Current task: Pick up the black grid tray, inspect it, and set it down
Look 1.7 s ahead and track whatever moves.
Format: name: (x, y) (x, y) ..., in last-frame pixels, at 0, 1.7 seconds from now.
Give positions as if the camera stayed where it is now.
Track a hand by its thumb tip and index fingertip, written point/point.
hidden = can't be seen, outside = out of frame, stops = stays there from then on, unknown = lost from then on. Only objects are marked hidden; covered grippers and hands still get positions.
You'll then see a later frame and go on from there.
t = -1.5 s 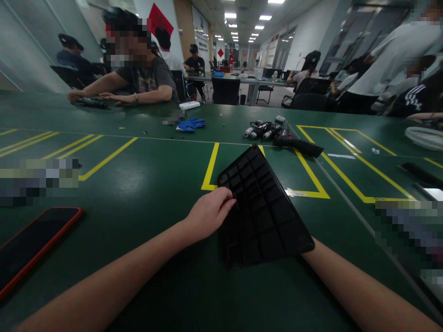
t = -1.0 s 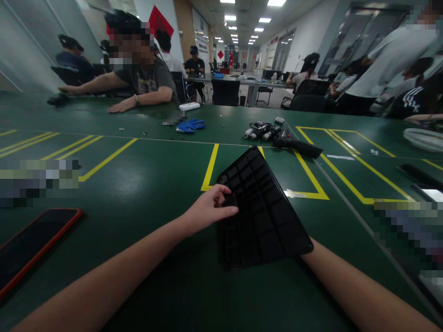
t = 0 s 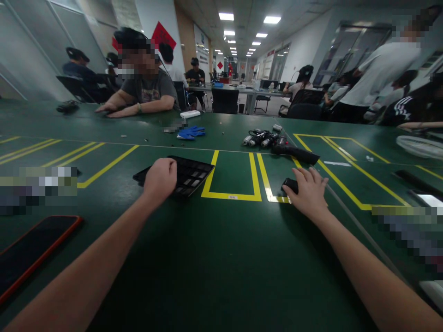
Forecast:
left hand: (179, 165)/(179, 166) (169, 156)/(171, 163)
right hand: (283, 185)/(289, 169) (290, 188)/(290, 179)

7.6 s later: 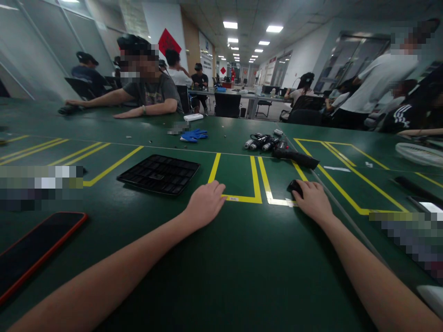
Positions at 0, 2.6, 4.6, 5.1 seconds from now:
black grid tray: (159, 174) (256, 221) stops
left hand: (226, 198)/(224, 192) (219, 195)/(218, 196) (232, 212)/(230, 212) (228, 208)/(227, 203)

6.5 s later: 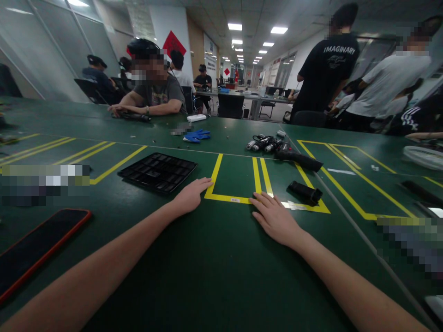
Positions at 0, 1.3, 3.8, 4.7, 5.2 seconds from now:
black grid tray: (158, 172) (166, 173) (251, 222) stops
left hand: (198, 192)/(215, 183) (149, 158)/(151, 163) (223, 204)/(218, 210) (228, 212)/(224, 216) (224, 210)/(222, 205)
right hand: (253, 213)/(247, 199) (294, 192)/(298, 182) unknown

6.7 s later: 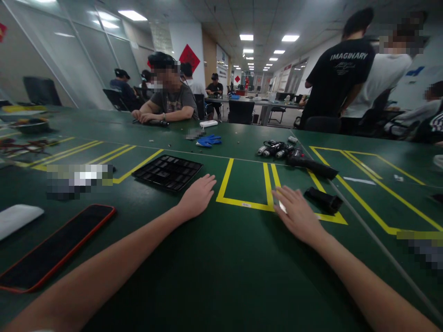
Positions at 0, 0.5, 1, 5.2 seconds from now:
black grid tray: (168, 172) (168, 172) (173, 173) (213, 178)
small black plastic piece: (323, 200) (316, 198) (316, 198) (283, 197)
left hand: (214, 193)/(218, 184) (210, 191)/(207, 188) (173, 164)/(173, 166) (205, 186)/(199, 180)
right hand: (277, 208)/(272, 193) (310, 198)/(313, 189) (310, 198)/(314, 190) (279, 203)/(280, 182)

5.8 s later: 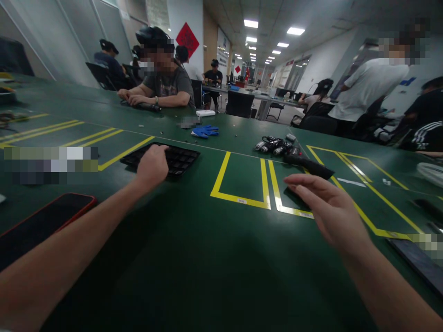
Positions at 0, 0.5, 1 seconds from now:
left hand: (167, 157)/(173, 155) (205, 191)/(212, 186) (228, 235)/(238, 230)

